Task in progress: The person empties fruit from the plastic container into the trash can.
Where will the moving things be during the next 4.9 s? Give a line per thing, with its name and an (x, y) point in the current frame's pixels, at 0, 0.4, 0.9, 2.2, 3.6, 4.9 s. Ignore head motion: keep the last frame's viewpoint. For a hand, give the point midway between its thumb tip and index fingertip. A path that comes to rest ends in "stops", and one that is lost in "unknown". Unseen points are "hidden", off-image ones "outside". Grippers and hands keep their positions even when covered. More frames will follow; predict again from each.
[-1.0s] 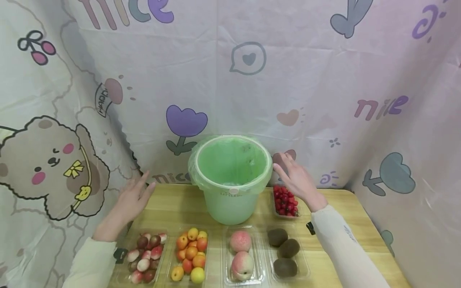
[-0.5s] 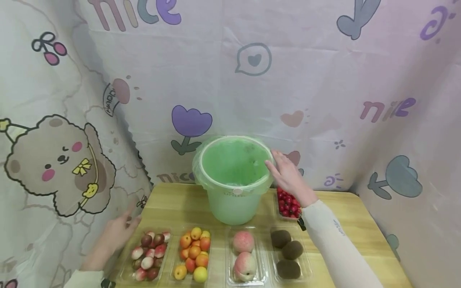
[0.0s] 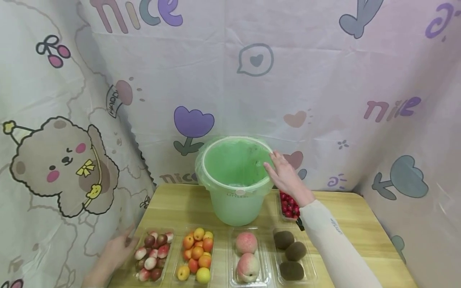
clear plastic container: (153, 256) (153, 256) (154, 256) (158, 244) (170, 177) (191, 149)
bunch of red, white and brown fruit: (153, 256) (153, 256) (154, 256) (158, 243) (171, 175) (191, 150)
left hand: (127, 233) (129, 242) (133, 250) (134, 239) (144, 172) (162, 147)

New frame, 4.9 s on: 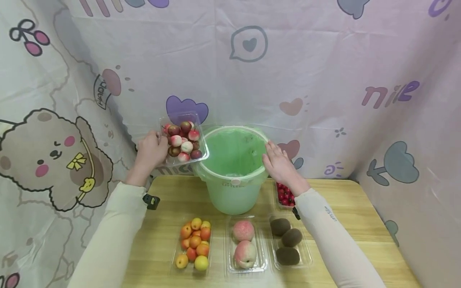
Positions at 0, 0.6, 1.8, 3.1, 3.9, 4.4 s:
clear plastic container: (184, 141) (188, 141) (202, 136) (205, 134) stops
bunch of red, white and brown fruit: (184, 142) (189, 142) (206, 139) (208, 139) (212, 147) (210, 145)
left hand: (154, 139) (163, 134) (183, 118) (194, 117) stops

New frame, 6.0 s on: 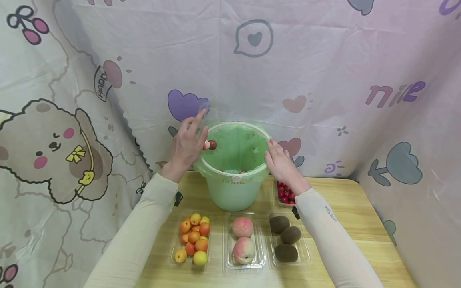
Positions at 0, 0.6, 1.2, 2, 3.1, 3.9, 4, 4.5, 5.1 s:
clear plastic container: (211, 127) (213, 128) (213, 128) (202, 127) (183, 135) (163, 151) (159, 154) (155, 176) (155, 200)
left hand: (201, 119) (203, 120) (201, 120) (184, 117) (154, 123) (132, 144) (130, 148) (127, 167) (130, 191)

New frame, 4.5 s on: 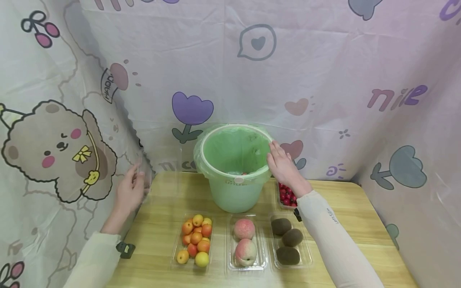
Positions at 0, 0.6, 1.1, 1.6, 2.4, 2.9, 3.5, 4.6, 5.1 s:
clear plastic container: (158, 176) (158, 200) (156, 218) (154, 230) (154, 236) (153, 237) (151, 238) (147, 236) (147, 236)
left hand: (131, 168) (133, 191) (131, 207) (133, 215) (132, 222) (131, 224) (127, 223) (151, 211) (167, 217)

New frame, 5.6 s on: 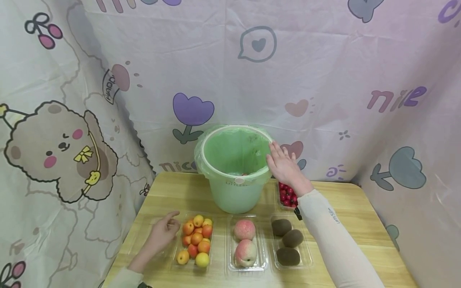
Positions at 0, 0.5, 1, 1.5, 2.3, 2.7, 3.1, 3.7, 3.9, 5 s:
clear plastic container: (194, 242) (194, 242) (196, 242) (197, 242) (196, 236) (192, 224) (184, 210) (177, 189) (176, 182) (185, 151)
bunch of orange and yellow fruit: (196, 241) (196, 241) (197, 241) (198, 241) (197, 233) (192, 221) (184, 208) (176, 187) (174, 179) (186, 149)
left hand: (172, 221) (175, 227) (176, 235) (179, 237) (178, 229) (172, 215) (162, 205) (151, 184) (150, 176) (160, 144)

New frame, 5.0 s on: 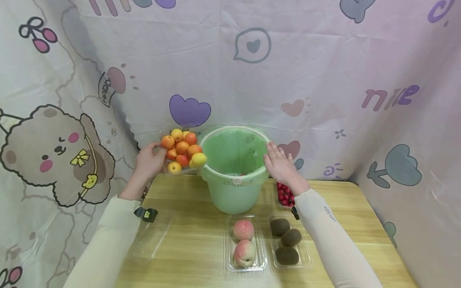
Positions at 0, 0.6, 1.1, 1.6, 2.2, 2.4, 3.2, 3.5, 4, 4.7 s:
clear plastic container: (182, 153) (191, 142) (198, 137) (203, 135) (205, 133) (206, 132) (210, 132) (212, 133) (214, 135) (216, 138)
bunch of orange and yellow fruit: (183, 150) (192, 139) (199, 136) (206, 135) (209, 134) (208, 135) (211, 133) (213, 133) (218, 154) (215, 150)
left hand: (157, 146) (164, 133) (173, 127) (183, 124) (189, 121) (189, 122) (198, 122) (201, 123) stops

